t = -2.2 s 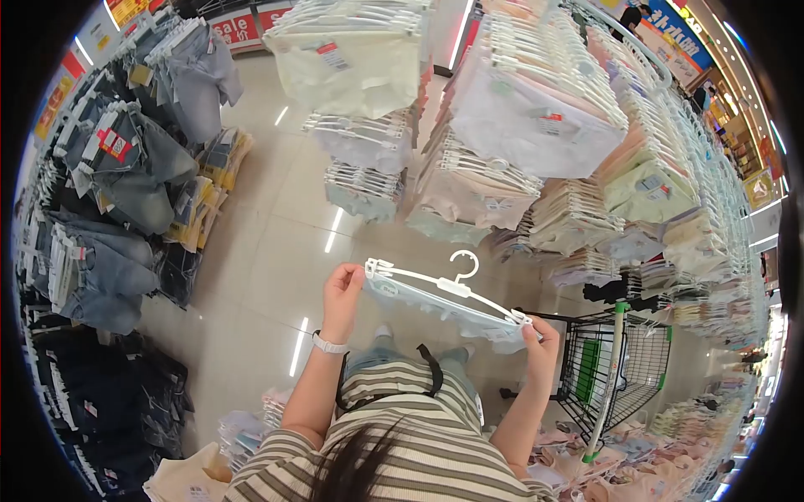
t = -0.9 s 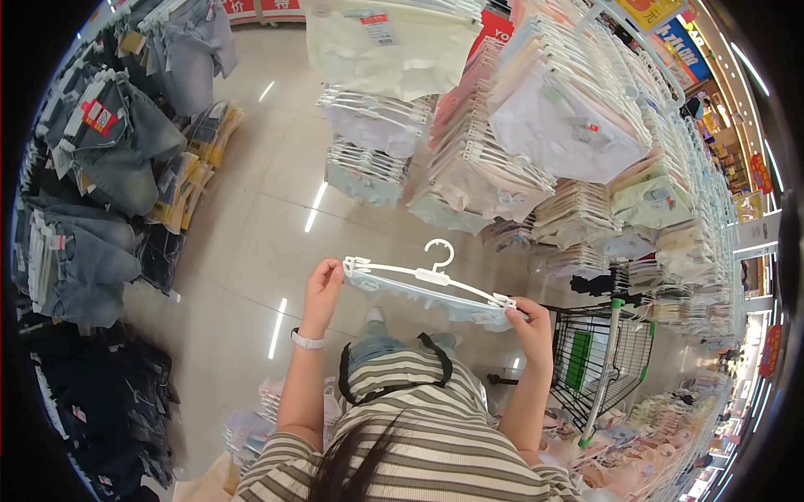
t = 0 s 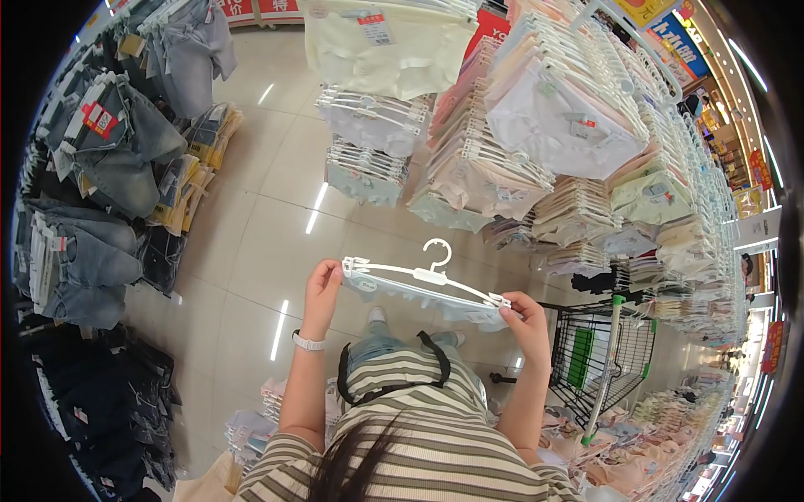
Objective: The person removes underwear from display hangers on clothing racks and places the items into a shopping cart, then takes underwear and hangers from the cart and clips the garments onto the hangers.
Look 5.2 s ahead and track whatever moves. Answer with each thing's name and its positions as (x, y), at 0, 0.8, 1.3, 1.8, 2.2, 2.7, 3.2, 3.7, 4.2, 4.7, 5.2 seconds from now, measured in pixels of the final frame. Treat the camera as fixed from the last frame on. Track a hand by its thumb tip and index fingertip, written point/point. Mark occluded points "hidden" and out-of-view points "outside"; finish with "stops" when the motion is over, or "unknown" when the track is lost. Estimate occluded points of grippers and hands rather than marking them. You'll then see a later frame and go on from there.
light blue underwear on white hanger: (425, 292) (418, 290) (419, 293) (421, 293) (427, 289) (484, 296) (566, 306) (604, 332) (633, 340) (673, 337) (659, 357)
left hand: (339, 267)/(344, 270) (342, 268)/(336, 259) (353, 267)/(342, 254) (358, 270)/(346, 256) (365, 269)/(353, 252) (437, 256)/(441, 255) (569, 270)/(568, 263) (618, 286)/(613, 284) (651, 297)/(649, 296) (688, 296)/(689, 295) (647, 325)/(646, 326)
right hand: (501, 309)/(500, 299) (495, 294)/(493, 286) (496, 294)/(494, 288) (497, 296)/(494, 292) (501, 301)/(499, 296) (548, 324)/(547, 317) (597, 343)/(597, 337) (630, 367)/(628, 362) (648, 380)/(641, 374) (677, 380)/(679, 380) (669, 360)/(671, 361)

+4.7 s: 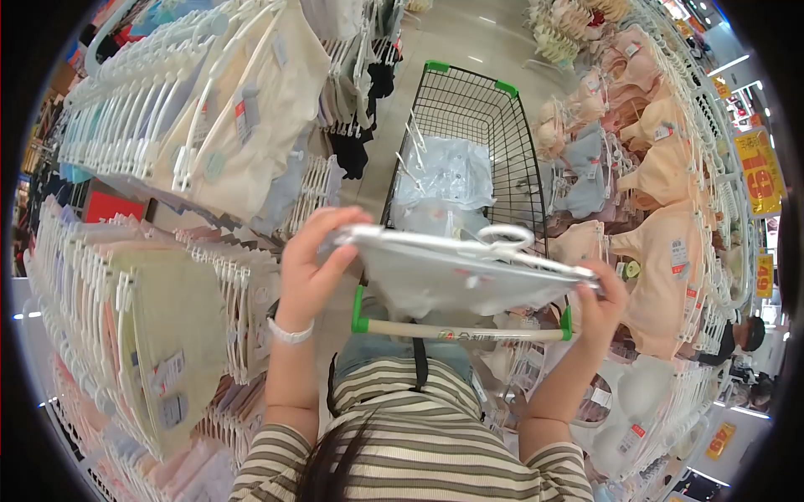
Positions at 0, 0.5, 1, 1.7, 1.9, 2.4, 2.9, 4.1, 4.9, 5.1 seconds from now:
light blue underwear on white hanger: (462, 270) (499, 156) (432, 150) (433, 143) stops
pale yellow underwear: hidden hidden (453, 185) (448, 217) (452, 218) (478, 221) (455, 212) (437, 218) (455, 256) (455, 264)
white plastic clip hanger: (408, 174) (408, 174) (408, 174) (408, 174) (408, 174) (408, 174) (408, 174) (411, 163) (494, 209) (511, 217)
left hand: (352, 246)/(353, 215) (417, 255)/(420, 247) (429, 247)/(425, 238) (437, 252)/(432, 244) (436, 250)/(432, 243) (440, 247)/(437, 232) (433, 215)/(443, 214) (439, 230)/(440, 228) (479, 310)/(498, 278) (459, 318)/(479, 286)
right hand: (575, 285)/(578, 267) (515, 130)/(520, 121) (445, 127)/(450, 119) (448, 230)/(449, 222) (442, 231)/(442, 230) (483, 244)/(483, 239) (427, 264)/(429, 239) (411, 182)/(414, 179) (480, 279)/(500, 278) (496, 288)/(514, 290)

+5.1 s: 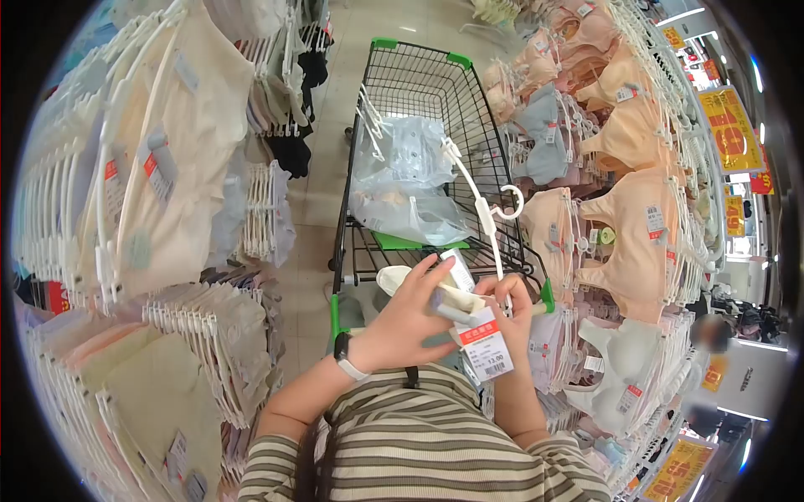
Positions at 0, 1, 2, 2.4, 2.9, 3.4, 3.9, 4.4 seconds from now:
pale yellow underwear: (440, 296) (528, 324) (458, 458) (446, 477) (470, 470) (457, 474) (444, 479) (454, 473)
white plastic clip hanger: (485, 216) (545, 231) (485, 312) (459, 335) (482, 420) (474, 440) (446, 450) (445, 462)
left hand: (449, 339)/(465, 306) (505, 353)/(501, 350) (404, 496)/(394, 494) (427, 480)/(436, 475) (454, 456)/(448, 456) (477, 455)/(470, 456) (445, 483)/(428, 484) (449, 475)/(433, 480)
right hand: (482, 300)/(501, 300) (556, 300)/(563, 294) (540, 307)/(522, 311) (518, 317)/(500, 324) (479, 330)/(468, 323) (478, 443)/(463, 443) (455, 451)/(441, 453) (453, 459)/(438, 463)

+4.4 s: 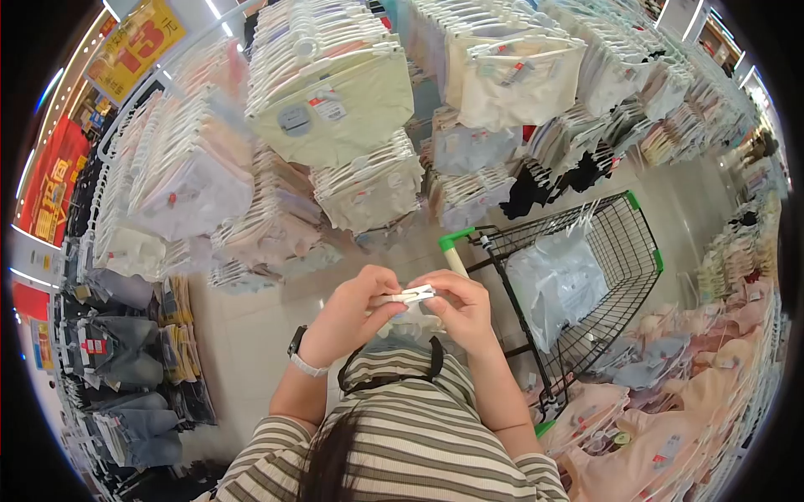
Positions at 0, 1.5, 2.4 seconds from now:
pale yellow underwear: (402, 314) (367, 292) (377, 295)
white plastic clip hanger: (418, 296) (448, 303) (400, 233)
left hand: (401, 307)/(394, 288) (328, 263)/(332, 257) (283, 246)/(293, 247)
right hand: (426, 300)/(417, 288) (421, 307)/(418, 271) (461, 296)/(463, 285)

